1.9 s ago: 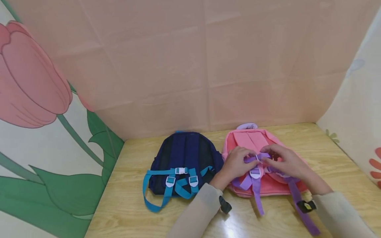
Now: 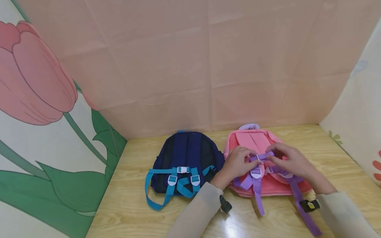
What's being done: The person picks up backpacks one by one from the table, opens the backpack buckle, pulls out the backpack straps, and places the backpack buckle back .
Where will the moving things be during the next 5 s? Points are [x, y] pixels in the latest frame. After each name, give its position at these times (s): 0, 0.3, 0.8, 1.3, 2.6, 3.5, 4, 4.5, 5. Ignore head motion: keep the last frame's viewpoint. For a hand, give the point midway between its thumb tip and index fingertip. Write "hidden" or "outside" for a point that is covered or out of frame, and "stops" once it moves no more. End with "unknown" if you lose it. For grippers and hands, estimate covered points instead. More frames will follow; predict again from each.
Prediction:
right hand: [274, 156] [272, 155] [272, 157] [276, 157] [276, 158] [280, 158] [281, 163] [272, 162] [270, 162]

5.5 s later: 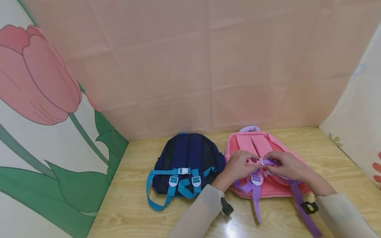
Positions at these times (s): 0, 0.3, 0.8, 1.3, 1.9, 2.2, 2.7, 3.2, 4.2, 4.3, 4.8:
left hand: [268, 163] [270, 166] [272, 167] stops
right hand: [271, 166] [272, 167] [274, 168] [277, 168] [279, 170] [282, 171] [284, 171] [285, 171] [295, 167] [296, 167] [300, 167]

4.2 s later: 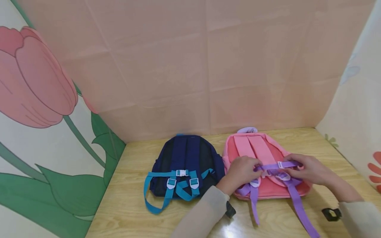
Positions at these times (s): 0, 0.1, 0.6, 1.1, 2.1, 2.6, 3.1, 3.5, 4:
right hand: [292, 168] [293, 168] [298, 168] [302, 168] [305, 168] [308, 167] stops

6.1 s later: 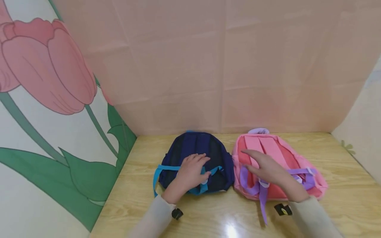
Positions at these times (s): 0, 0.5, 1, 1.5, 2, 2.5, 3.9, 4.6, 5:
left hand: [217, 166] [200, 167] [195, 167] stops
right hand: [252, 159] [233, 160] [220, 161] [208, 162] [202, 166] [199, 168] stops

